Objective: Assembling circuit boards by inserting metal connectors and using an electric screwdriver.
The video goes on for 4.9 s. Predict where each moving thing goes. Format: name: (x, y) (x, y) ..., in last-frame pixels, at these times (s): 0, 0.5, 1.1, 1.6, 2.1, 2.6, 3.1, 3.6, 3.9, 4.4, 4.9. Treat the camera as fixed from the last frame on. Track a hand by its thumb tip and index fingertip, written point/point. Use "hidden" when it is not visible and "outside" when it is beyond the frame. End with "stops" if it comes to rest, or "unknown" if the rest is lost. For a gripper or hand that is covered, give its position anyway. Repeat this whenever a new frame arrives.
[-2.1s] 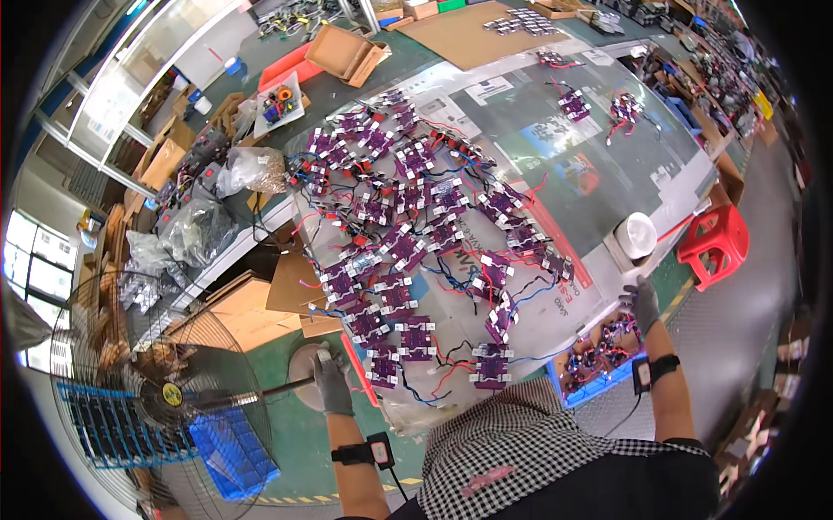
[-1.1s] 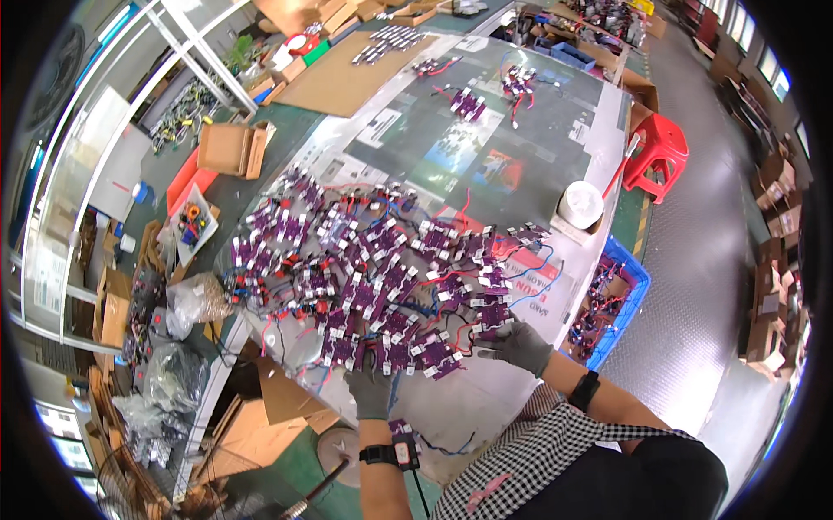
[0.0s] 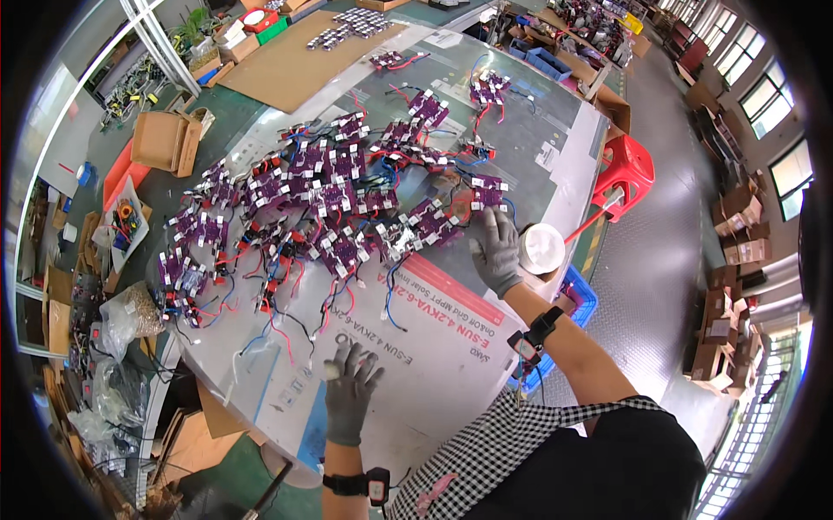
pile of purple circuit boards with wires: (332, 201) (332, 201) (332, 201) (332, 201) (280, 234) (301, 243) (382, 219) (423, 192) (409, 201) (403, 199) (401, 148)
single purple circuit board with wires: (337, 468) (337, 468) (381, 365) (444, 326) stops
left hand: (327, 363)/(346, 344) (291, 488)/(295, 477) (359, 385)/(366, 372) (196, 363)/(191, 350) (147, 287)/(143, 278) (188, 275)/(191, 273) (276, 283)/(273, 272) (287, 253)/(310, 260) (262, 251)/(282, 259) (274, 230)/(305, 243) (289, 178)/(323, 183)
right hand: (475, 240)/(492, 208) (530, 352)/(520, 334) (258, 362)/(220, 330) (195, 213)/(192, 203) (167, 216)/(168, 209) (191, 230)/(204, 218) (249, 234)/(270, 216) (244, 246)/(237, 219) (462, 343)/(461, 327) (468, 269)/(475, 248) (468, 166)/(466, 166)

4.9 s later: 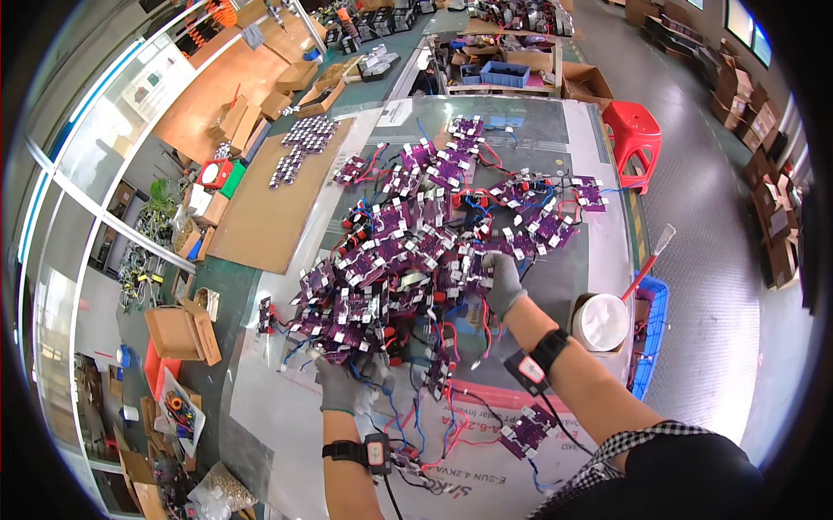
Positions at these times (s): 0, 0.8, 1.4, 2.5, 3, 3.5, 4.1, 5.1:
pile of purple circuit boards with wires: (410, 253) (391, 226) (408, 215) stops
red plastic stool: (633, 140) (633, 140) (633, 140) (633, 140) (633, 140) (633, 140) (633, 140) (610, 149)
left hand: (311, 349)/(348, 338) (320, 360)/(357, 353) (322, 490)/(339, 476) (649, 411)/(632, 407) (691, 308)/(682, 306) (662, 164)/(657, 166) (589, 122)/(582, 123) (384, 82)/(379, 89)
right hand: (485, 259)/(483, 259) (432, 258)/(435, 236) (583, 405)/(570, 385) unknown

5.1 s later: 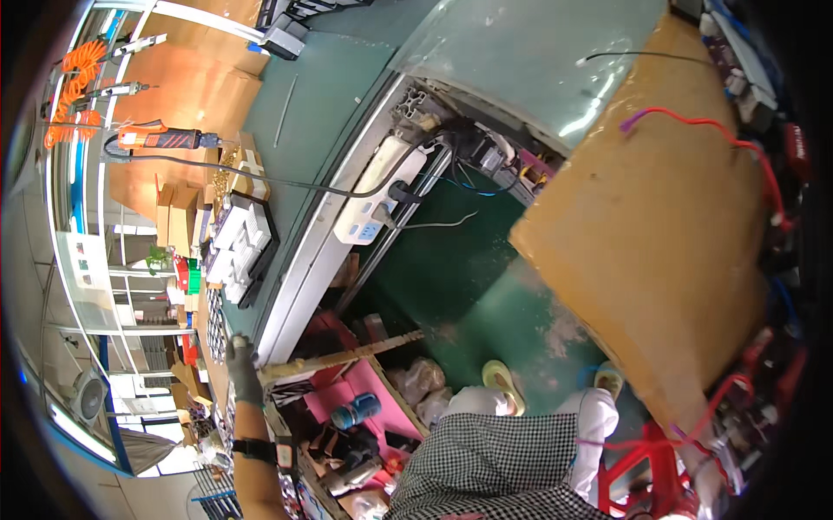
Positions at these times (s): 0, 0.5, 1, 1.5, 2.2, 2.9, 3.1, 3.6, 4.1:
red plastic stool: (644, 474) (625, 443) (552, 345) hidden hidden hidden hidden hidden hidden
left hand: (239, 340)/(244, 335) (258, 325)/(245, 320) (260, 320)/(251, 323) (239, 328)/(235, 326) (266, 348)/(273, 339) (356, 311)/(366, 305) (365, 301)/(372, 294) (348, 311)/(365, 305) (272, 318)/(290, 308)
right hand: (641, 482)/(647, 473) (605, 476)/(618, 468) (532, 330)/(544, 330) (507, 267)/(509, 248) (338, 309)/(342, 298) (330, 265)/(343, 253) (359, 293)/(373, 285) (367, 277)/(378, 286) (320, 281)/(334, 266)

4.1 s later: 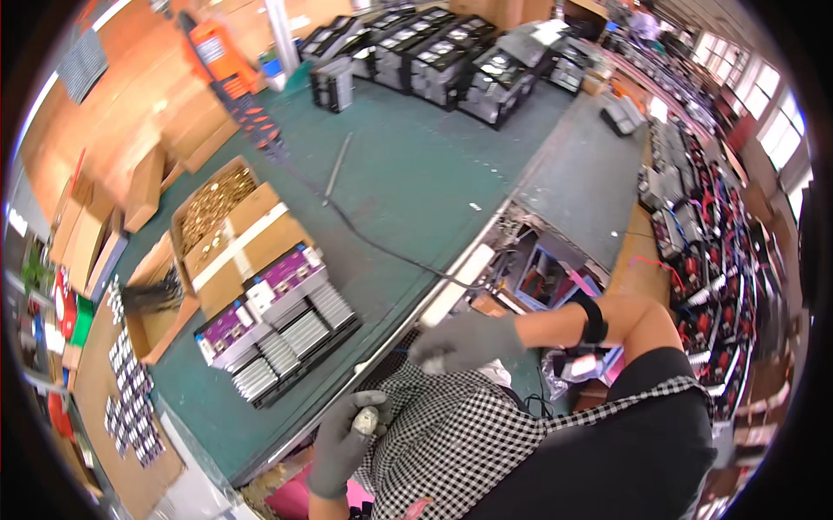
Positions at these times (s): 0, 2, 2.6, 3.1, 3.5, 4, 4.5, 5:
orange electric screwdriver: (232, 75) (232, 75) (232, 75) (227, 72) (211, 48) (68, 157) hidden hidden
left hand: (381, 415)/(387, 402) outside outside (188, 292)/(184, 281) (202, 278)/(195, 274) (197, 312)/(198, 311) (187, 348)/(184, 334) (187, 349)/(180, 335)
right hand: (429, 367)/(415, 354) (405, 313)/(389, 311) (367, 254)/(354, 242) (226, 116)/(240, 84) (228, 94)/(234, 51) (107, 166)/(145, 60) (58, 288)/(61, 153) (72, 271)/(77, 145)

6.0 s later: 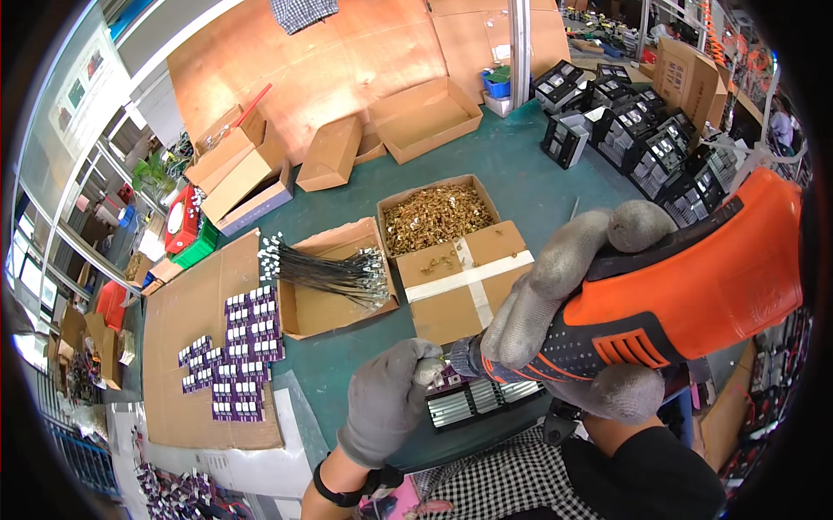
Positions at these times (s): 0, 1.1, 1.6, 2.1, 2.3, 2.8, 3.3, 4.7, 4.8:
orange electric screwdriver: (644, 302) (522, 236) (521, 236) (522, 224) (557, 217) (577, 191) (601, 219) (556, 233) (582, 244)
left hand: (435, 368)/(428, 354) (463, 398)/(431, 356) (456, 396)/(438, 355) (438, 385)/(424, 346) (418, 308)/(410, 288) (427, 287)/(419, 276) (446, 353)/(444, 323) (441, 374)/(415, 348) (445, 374)/(421, 347)
right hand: (658, 371)/(616, 179) (458, 309)/(467, 218) (439, 322)/(447, 237) (439, 332)/(449, 233) (469, 325)/(480, 218) (590, 263)/(577, 131) (621, 295)/(591, 139) (474, 324)/(477, 217) (506, 322)/(508, 195)

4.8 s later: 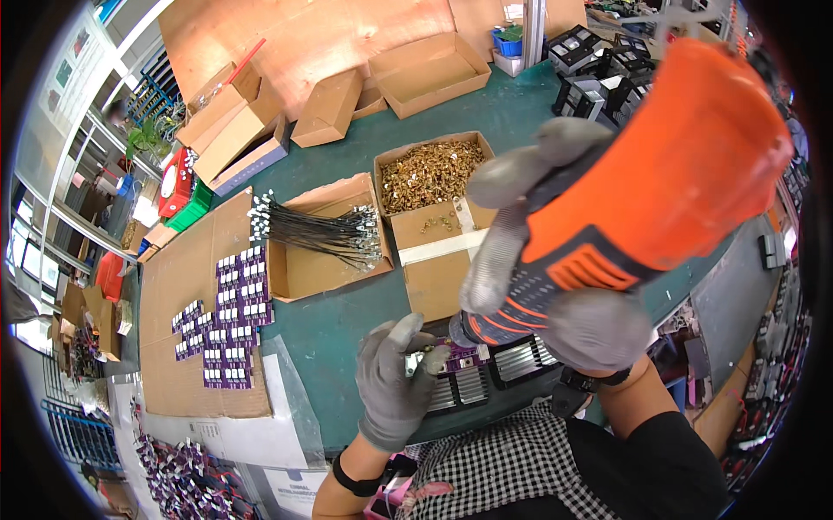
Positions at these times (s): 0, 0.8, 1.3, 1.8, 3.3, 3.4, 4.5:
orange electric screwdriver: (625, 214) (654, 266) (636, 241) (586, 198) (704, 164) (706, 165) (686, 178)
left hand: (437, 348)/(412, 317) (445, 355)/(440, 313) (456, 377)/(417, 317) (456, 367)/(421, 320) (458, 275)/(461, 243) (459, 276)/(463, 244) (522, 346)/(497, 285)
right hand: (507, 305)/(518, 145) (582, 348)/(583, 152) (523, 336)/(549, 174) (498, 266)/(517, 174) (698, 208)/(654, 68) (699, 208)/(654, 69) (633, 232)/(629, 131)

